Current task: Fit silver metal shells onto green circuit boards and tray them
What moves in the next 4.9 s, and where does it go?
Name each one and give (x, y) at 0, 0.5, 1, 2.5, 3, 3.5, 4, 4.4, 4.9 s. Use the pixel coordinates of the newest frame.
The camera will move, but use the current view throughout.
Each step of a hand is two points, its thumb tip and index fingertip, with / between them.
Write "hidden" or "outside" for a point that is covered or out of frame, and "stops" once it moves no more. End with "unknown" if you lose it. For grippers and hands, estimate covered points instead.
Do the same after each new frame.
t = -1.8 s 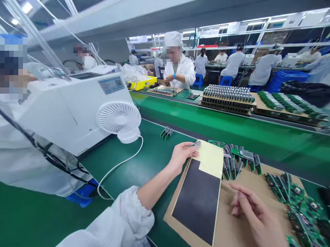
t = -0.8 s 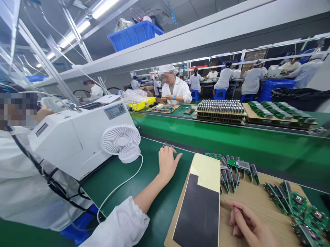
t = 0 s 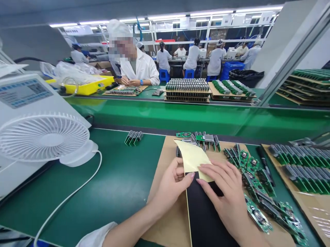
yellow backing sheet with black stickers: (202, 192) (206, 196) (207, 197) (185, 173) (181, 186) stops
small black adhesive strip: hidden (204, 179) (204, 179) hidden hidden (206, 172) (200, 174) (203, 177) (202, 174)
green circuit board with silver display: hidden hidden hidden (246, 167) (222, 153) (192, 173) (183, 167) (185, 168) (194, 173)
left hand: (197, 173)/(192, 167) (199, 178)/(193, 170) (198, 179)/(195, 172) (171, 151)/(164, 140) (194, 171)/(194, 158) (200, 175)/(195, 157) (198, 175)/(195, 179) (200, 179)/(199, 181) (201, 178)/(193, 155)
right hand: (201, 179)/(200, 171) (205, 177)/(205, 180) (204, 178)/(203, 176) (238, 158)/(250, 140) (228, 165)/(239, 146) (213, 173)/(213, 176) (213, 172)/(215, 167) (208, 175)/(209, 178) (208, 174)/(208, 178)

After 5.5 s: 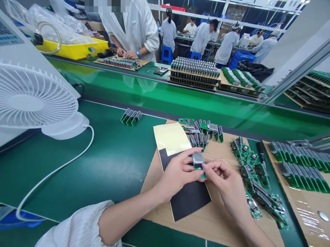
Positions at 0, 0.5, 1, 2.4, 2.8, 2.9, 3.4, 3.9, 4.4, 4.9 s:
left hand: (210, 174)/(203, 150) (208, 170)/(203, 152) (207, 168)/(204, 151) (197, 166)/(204, 150) (204, 165)/(203, 142) (204, 165)/(204, 143) (202, 167)/(206, 149) (201, 171)/(207, 151) (203, 169)/(205, 146) (205, 171)/(206, 149)
right hand: (203, 165)/(204, 171) (203, 166)/(203, 171) (203, 166)/(204, 172) (204, 167)/(205, 178) (206, 167)/(204, 177) (206, 167)/(203, 177) (205, 166)/(202, 180) (203, 169)/(206, 186) (202, 168)/(204, 179) (202, 168)/(205, 181)

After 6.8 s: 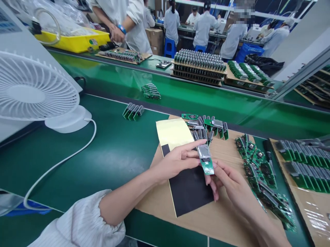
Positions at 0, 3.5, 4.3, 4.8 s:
green circuit board with silver display: (205, 158) (141, 112) stops
bunch of green circuit boards: (199, 135) (198, 135) (196, 179) (196, 179)
silver coin cell battery: hidden outside (327, 211) (275, 156)
green circuit board with silver display: hidden hidden (197, 190) (202, 149)
left hand: (206, 161)/(209, 142) (195, 147)/(206, 134) (200, 195)/(203, 191) (204, 141)/(204, 133)
right hand: (208, 163)/(206, 179) (297, 193)/(276, 183) (323, 208)/(325, 215) (278, 162)/(274, 165)

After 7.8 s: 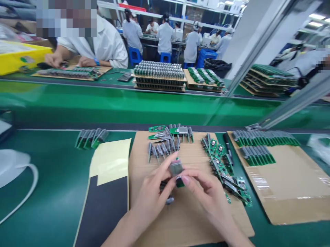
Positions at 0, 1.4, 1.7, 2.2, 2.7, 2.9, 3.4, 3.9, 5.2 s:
silver coin cell battery: (180, 181) hidden hidden (196, 143) (186, 156) (183, 162) (182, 168) hidden (188, 177)
green circuit board with silver display: (177, 172) (268, 150) (288, 145) (273, 154) stops
green circuit board with silver display: hidden hidden hidden hidden (177, 164) (172, 167) (176, 172) (172, 172) (189, 172)
right hand: (182, 178)/(177, 180) (274, 143)/(270, 144) (291, 141)/(284, 141) (200, 142)/(192, 141) (190, 160)/(184, 157) (186, 167)/(184, 165) (185, 172)/(179, 168) (182, 170)/(174, 166) (193, 178)/(188, 178)

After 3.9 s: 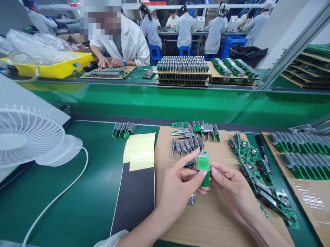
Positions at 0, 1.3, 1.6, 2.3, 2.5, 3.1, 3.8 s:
silver coin cell battery: hidden (220, 178) hidden hidden hidden (242, 149) hidden
green circuit board with silver display: (204, 170) (224, 172) outside outside outside outside outside
left hand: (210, 171)/(198, 149) (214, 179)/(202, 154) unknown
right hand: (211, 168)/(201, 163) (227, 179)/(219, 178) outside/(327, 155) outside/(327, 154) outside/(326, 154) (253, 152)/(249, 149) (209, 169)/(200, 161)

